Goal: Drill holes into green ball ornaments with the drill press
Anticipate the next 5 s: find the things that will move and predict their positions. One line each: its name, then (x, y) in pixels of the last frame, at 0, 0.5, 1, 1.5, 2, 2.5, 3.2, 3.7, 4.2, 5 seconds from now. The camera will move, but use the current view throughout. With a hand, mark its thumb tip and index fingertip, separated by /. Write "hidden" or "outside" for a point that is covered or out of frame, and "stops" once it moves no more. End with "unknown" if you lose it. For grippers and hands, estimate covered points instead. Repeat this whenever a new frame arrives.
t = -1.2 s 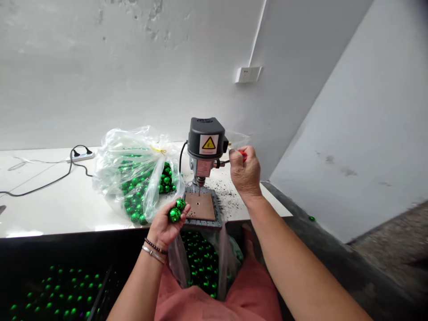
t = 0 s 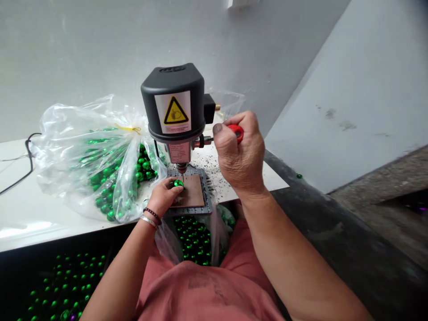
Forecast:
drill press lever with red knob: (235, 134) (235, 136) (232, 156) (229, 169) (232, 162) (236, 117) (235, 122) (236, 128) (235, 149) (230, 168)
shiny green ball ornament: hidden hidden hidden hidden hidden hidden (176, 188) (184, 186) stops
left hand: (184, 187)/(183, 181) (188, 189)/(184, 180) (189, 191)/(185, 182) (189, 190)/(185, 183) (189, 190)/(185, 183) (186, 206)/(185, 203) (179, 189)/(177, 183) (187, 189)/(184, 178) stops
right hand: (218, 123)/(224, 132) (220, 128)/(221, 133) (216, 148)/(223, 152) (215, 162)/(219, 161) (219, 154)/(220, 155) (219, 106)/(224, 122) (219, 110)/(225, 123) (219, 118)/(225, 127) (216, 143)/(224, 147) (216, 165)/(219, 162)

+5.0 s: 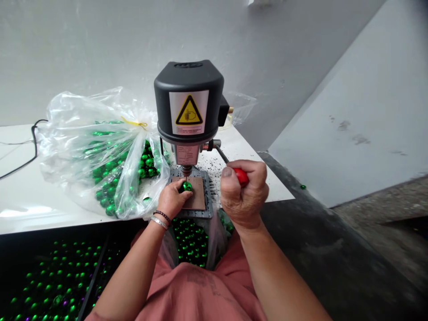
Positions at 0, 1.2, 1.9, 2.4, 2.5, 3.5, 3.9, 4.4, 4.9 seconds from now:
drill press lever with red knob: (239, 177) (252, 130) (250, 137) (251, 139) (252, 138) (251, 144) (253, 133) (251, 95) (252, 96)
shiny green ball ornament: hidden hidden hidden hidden hidden (177, 187) (180, 184) stops
left hand: (191, 192)/(188, 180) (169, 198)/(171, 189) (148, 192)/(150, 181) (147, 180)/(145, 177) (149, 182)/(147, 177) (183, 187)/(176, 183) (188, 186)/(184, 182) stops
right hand: (224, 171)/(228, 168) (236, 118)/(239, 131) (236, 126)/(236, 136) (235, 128)/(237, 137) (235, 128)/(237, 137) (235, 135)/(236, 141) (241, 120)/(240, 133) (233, 79)/(244, 104) (237, 78)/(245, 104)

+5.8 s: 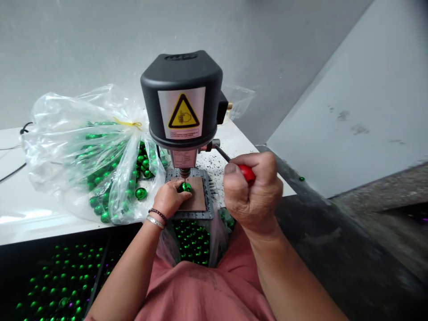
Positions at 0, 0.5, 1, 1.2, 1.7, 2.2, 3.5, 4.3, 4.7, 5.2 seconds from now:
drill press lever with red knob: (245, 175) (239, 183) (255, 113) (256, 113) (256, 118) (256, 122) (250, 163) (240, 183) (246, 174) (255, 118)
shiny green ball ornament: (187, 187) (186, 187) (183, 190) (188, 216) hidden hidden hidden hidden hidden hidden
shiny green ball ornament: hidden hidden hidden hidden (172, 194) (179, 189) (186, 188) (186, 189) (185, 189) (198, 259)
left hand: (189, 193)/(188, 189) (189, 193)/(187, 188) (187, 197)/(184, 189) (191, 218)/(189, 207) (174, 194)/(174, 187) (182, 191)/(181, 183) (189, 193)/(186, 180) (188, 194)/(186, 180) (189, 193)/(187, 181) (165, 195)/(165, 184)
right hand: (228, 166)/(233, 169) (224, 179)/(227, 174) (237, 105)/(237, 124) (238, 100)/(236, 118) (236, 105)/(239, 124) (237, 110)/(240, 126) (230, 154)/(237, 159) (225, 176)/(227, 171) (230, 163)/(231, 162) (235, 105)/(238, 122)

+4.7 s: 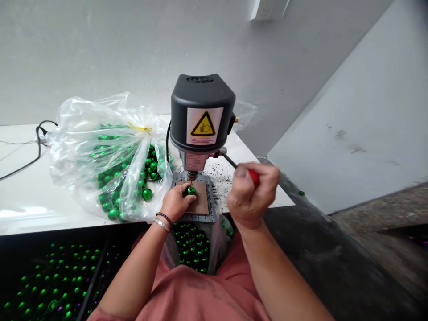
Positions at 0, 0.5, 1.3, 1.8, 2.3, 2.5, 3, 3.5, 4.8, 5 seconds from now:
drill press lever with red knob: (251, 177) (262, 132) (260, 135) (260, 141) (259, 146) (259, 149) (261, 150) (257, 154) (243, 180) (243, 183)
shiny green ball ornament: (191, 192) (202, 259) hidden hidden hidden hidden hidden hidden hidden hidden
shiny green ball ornament: hidden hidden hidden (148, 186) (183, 194) (184, 190) (188, 189) stops
left hand: (194, 196)/(192, 185) (173, 195)/(172, 186) (144, 182)/(145, 183) (148, 185)/(150, 176) (187, 195)/(185, 192) (186, 194)/(184, 185) (189, 195)/(190, 184) (191, 193)/(189, 185) (193, 197)/(191, 188) (193, 197)/(191, 188)
right hand: (238, 168)/(239, 167) (246, 120)/(247, 134) (245, 123)/(246, 134) (244, 131)/(245, 137) (245, 137)/(246, 141) (245, 139)/(247, 144) (247, 142)/(248, 146) (245, 144)/(245, 150) (237, 174)/(236, 176) (236, 177)/(235, 179)

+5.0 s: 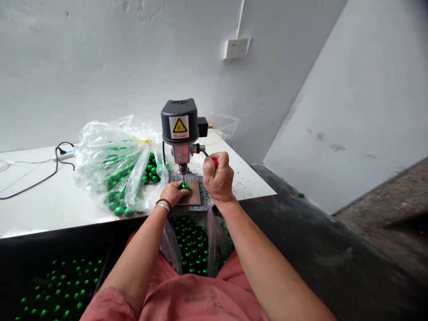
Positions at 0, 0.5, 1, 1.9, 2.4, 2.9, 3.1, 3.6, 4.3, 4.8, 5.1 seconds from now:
drill press lever with red knob: (213, 163) (212, 174) (216, 140) (217, 144) (217, 145) (217, 147) (218, 147) (218, 152) (216, 165) (218, 161) (218, 135)
shiny green ball ornament: hidden hidden hidden (174, 204) (175, 191) (181, 188) (183, 187) (186, 187) (186, 188) (186, 188) (182, 196)
left hand: (188, 192)/(186, 185) (188, 191)/(186, 184) (186, 196)/(184, 189) (165, 192)/(177, 195) (178, 190)/(176, 187) unknown
right hand: (208, 159)/(209, 162) (208, 168)/(209, 168) (210, 134)/(212, 141) (211, 139)/(212, 146) (210, 141)/(212, 146) (209, 142)/(212, 146) (210, 142)/(213, 147) (209, 147)/(212, 151) (209, 161)/(211, 162) (210, 155)/(212, 157) (209, 127)/(211, 137)

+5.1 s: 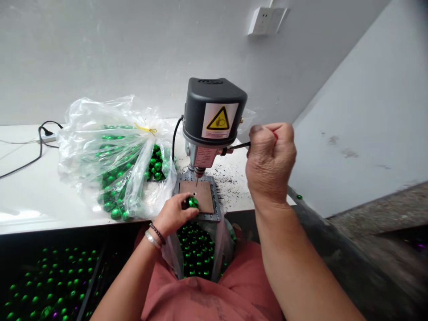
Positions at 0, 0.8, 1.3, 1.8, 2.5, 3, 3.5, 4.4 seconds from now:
drill press lever with red knob: (272, 136) (271, 144) (270, 148) (272, 150) (275, 156) (273, 128) (267, 109) (263, 105)
shiny green ball ornament: hidden hidden (156, 179) (196, 213) (229, 259) hidden hidden (191, 188)
shiny green ball ornament: hidden hidden (171, 178) (154, 191) stops
left hand: (196, 208)/(196, 196) (161, 173)/(162, 163) (151, 173)/(155, 174) (185, 206)/(179, 193) (197, 246)/(201, 241) unknown
right hand: (260, 123)/(257, 138) (257, 134)/(256, 141) (256, 139)/(256, 145) (258, 140)/(257, 146) (265, 143)/(269, 152) (263, 127)/(260, 136) (258, 103)/(254, 121) (255, 99)/(250, 118)

